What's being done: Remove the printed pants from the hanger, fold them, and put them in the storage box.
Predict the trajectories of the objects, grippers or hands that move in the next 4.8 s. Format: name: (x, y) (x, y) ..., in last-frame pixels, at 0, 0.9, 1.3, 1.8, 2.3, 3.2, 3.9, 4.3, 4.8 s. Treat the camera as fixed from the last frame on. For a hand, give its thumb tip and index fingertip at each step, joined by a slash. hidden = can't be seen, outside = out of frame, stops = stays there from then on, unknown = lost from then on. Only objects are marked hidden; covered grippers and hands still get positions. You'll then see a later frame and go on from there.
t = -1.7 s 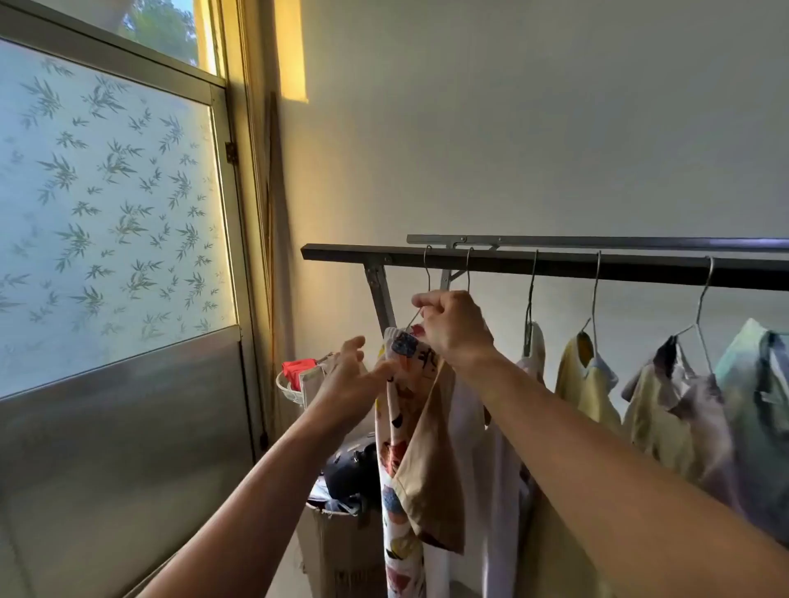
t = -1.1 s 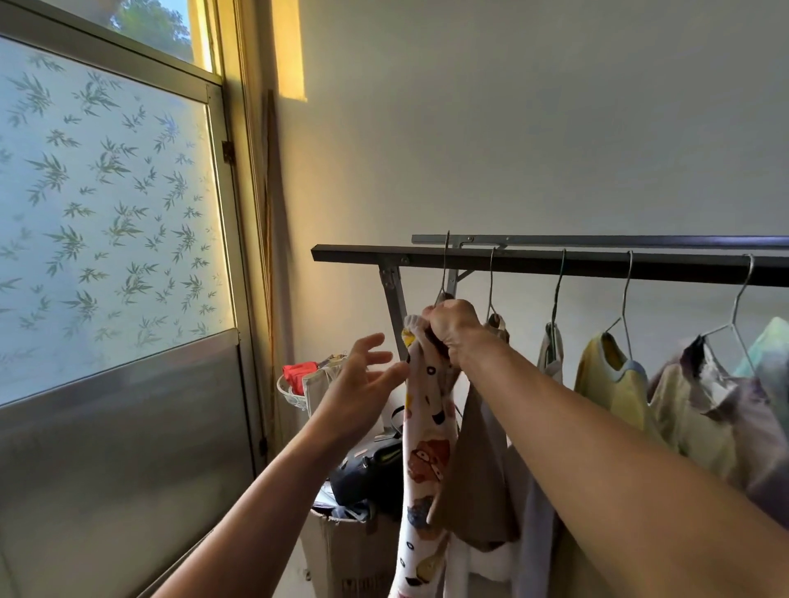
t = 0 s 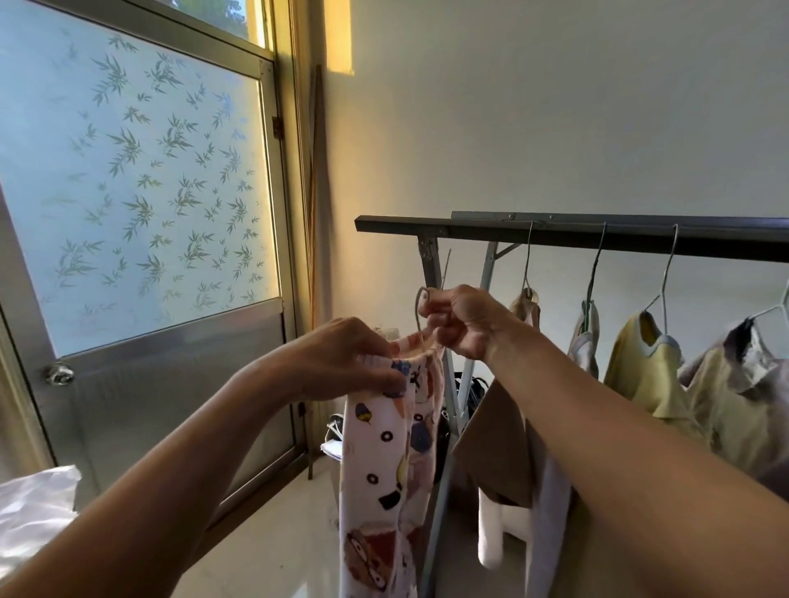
cartoon-printed pants: (385, 487) (307, 471) (295, 487) (341, 524) (350, 559) (398, 584) (426, 565) (420, 527) (473, 562)
thin notched wire hanger: (432, 321) (471, 266) (485, 270) (491, 305) stops
left hand: (403, 381)/(392, 385) (325, 372)/(316, 378) (309, 366)/(300, 372) (330, 378)/(323, 380) (320, 360)/(313, 374) (417, 350)/(408, 375) (354, 369)/(358, 368) (409, 373)/(364, 367) (405, 408)/(421, 402)
right hand: (425, 300)/(423, 299) (467, 261)/(454, 260) (474, 280)/(463, 285) (395, 342)/(391, 331) (406, 373)/(411, 391) (387, 378)/(403, 354) (495, 365)/(516, 377) (487, 380)/(518, 373) (489, 388)/(488, 386)

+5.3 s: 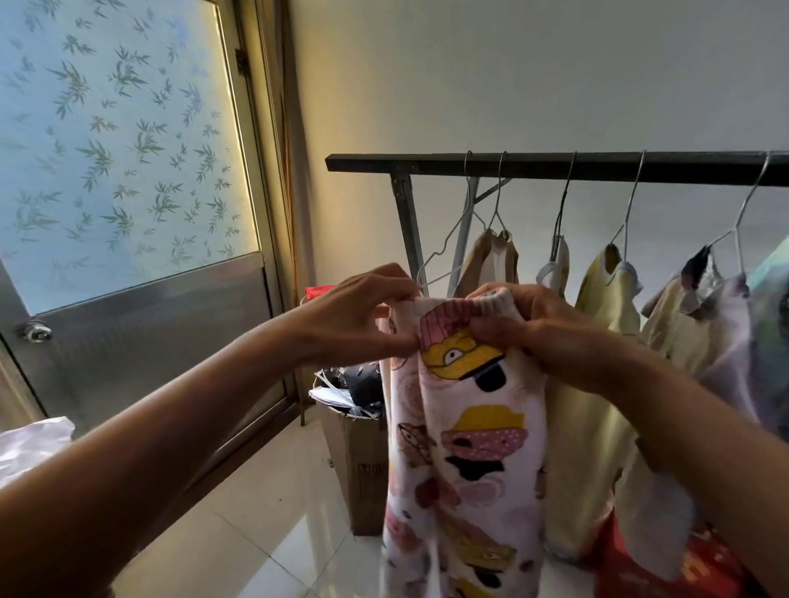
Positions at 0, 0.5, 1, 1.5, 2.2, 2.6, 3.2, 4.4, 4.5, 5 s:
cartoon-printed pants: (466, 469) (407, 443) (452, 446) (469, 367) (437, 374) (408, 390) (340, 465) (367, 424) (367, 422) (343, 480)
left hand: (429, 341)/(424, 328) (418, 341)/(397, 315) (395, 296)/(367, 281) (401, 406)/(451, 439) (380, 378)/(384, 376) (344, 369)/(362, 370) (308, 351)/(309, 323) (316, 368)/(291, 350) (324, 364)/(301, 349) (346, 327)/(322, 319)
right hand: (472, 328)/(460, 324) (436, 350)/(435, 323) (454, 278)/(445, 261) (507, 225)/(495, 209) (538, 202)/(527, 204) (512, 198)/(476, 210) (402, 352)/(352, 367) (407, 331)/(407, 321) (408, 322)/(406, 314) (345, 383)/(360, 368)

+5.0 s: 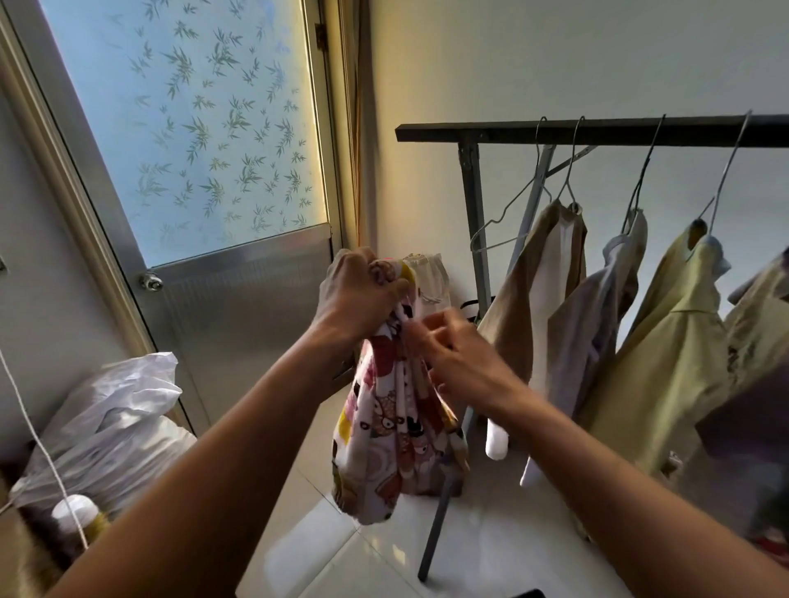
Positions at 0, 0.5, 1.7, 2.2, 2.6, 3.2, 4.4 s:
cartoon-printed pants: (394, 413) (413, 357) (465, 407) (509, 448) (436, 437) (415, 492) outside
left hand: (406, 283)/(385, 275) (422, 239)/(379, 243) (440, 360)/(388, 308) (456, 381)/(401, 356) (434, 458)/(403, 419) (410, 502)/(402, 499) outside
right hand: (402, 327)/(416, 321) (423, 325)/(429, 310) (481, 395)/(480, 359) (528, 388)/(510, 372) (461, 389)/(448, 399) (432, 448)/(418, 462) outside

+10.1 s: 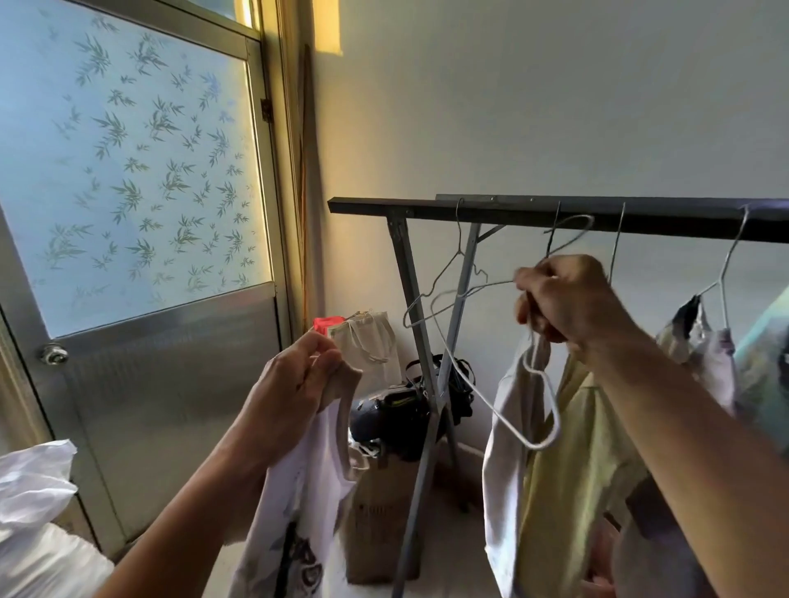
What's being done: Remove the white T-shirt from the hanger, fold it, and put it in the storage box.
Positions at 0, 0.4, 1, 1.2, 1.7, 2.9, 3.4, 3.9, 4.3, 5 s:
white T-shirt with brown sleeves: (302, 506) (327, 448) (321, 485) (316, 489) (389, 487) (378, 514) (409, 519) (393, 536) (411, 557) (380, 516)
white wire hanger: (505, 339) (492, 260) (497, 295) stops
left hand: (334, 350)/(338, 367) (329, 314)/(339, 329) (345, 305)/(349, 320) (336, 304)/(344, 321) (305, 317)/(315, 344) (276, 371)/(286, 386) (335, 367)/(338, 390) (407, 365)/(417, 381) (398, 352)/(435, 391) (451, 359)/(445, 360)
right hand: (514, 267)/(516, 287) (494, 237)/(490, 248) (359, 353)/(354, 329) (356, 341)/(348, 350) (349, 335)/(348, 340) (441, 374)/(440, 386) (475, 362)/(474, 384) (418, 367)/(420, 379) (399, 382)/(407, 383) (462, 449)/(458, 443)

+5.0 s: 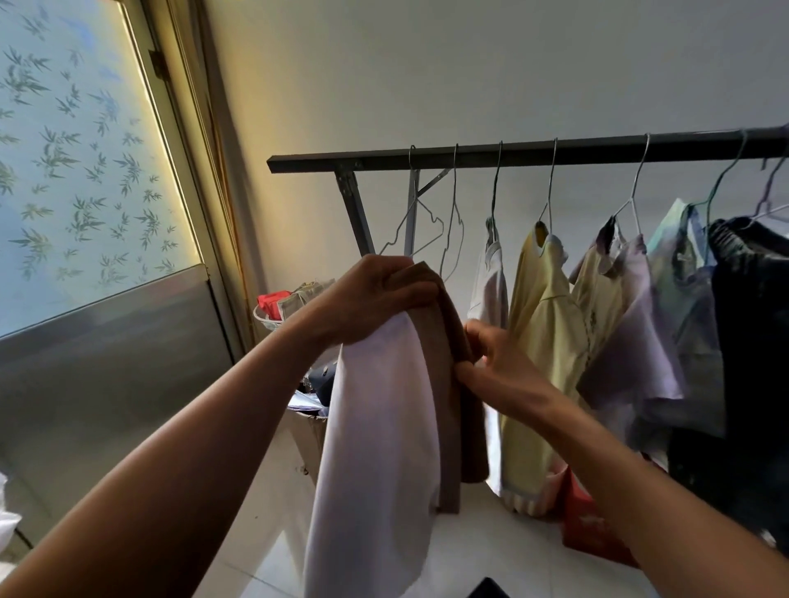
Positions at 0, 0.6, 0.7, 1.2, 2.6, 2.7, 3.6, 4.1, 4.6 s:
white T-shirt with brown sleeves: (388, 438) (371, 407) (368, 404) (370, 427) (419, 447) (418, 454) (403, 450) (401, 443) (415, 424)
left hand: (438, 284)/(427, 290) (357, 261)/(365, 272) (353, 254)/(360, 270) (389, 254)/(389, 284) (386, 379)/(382, 382) (383, 369)/(374, 379) (369, 374)/(373, 378) (341, 361)/(327, 328) (352, 394)/(357, 358)
right hand: (452, 364)/(449, 359) (469, 321)/(471, 330) (469, 326)/(467, 334) (400, 358)/(397, 345) (438, 377)/(438, 373) (435, 369)/(434, 366) (431, 388)/(420, 371) (450, 346)/(426, 350) (461, 338)/(428, 356)

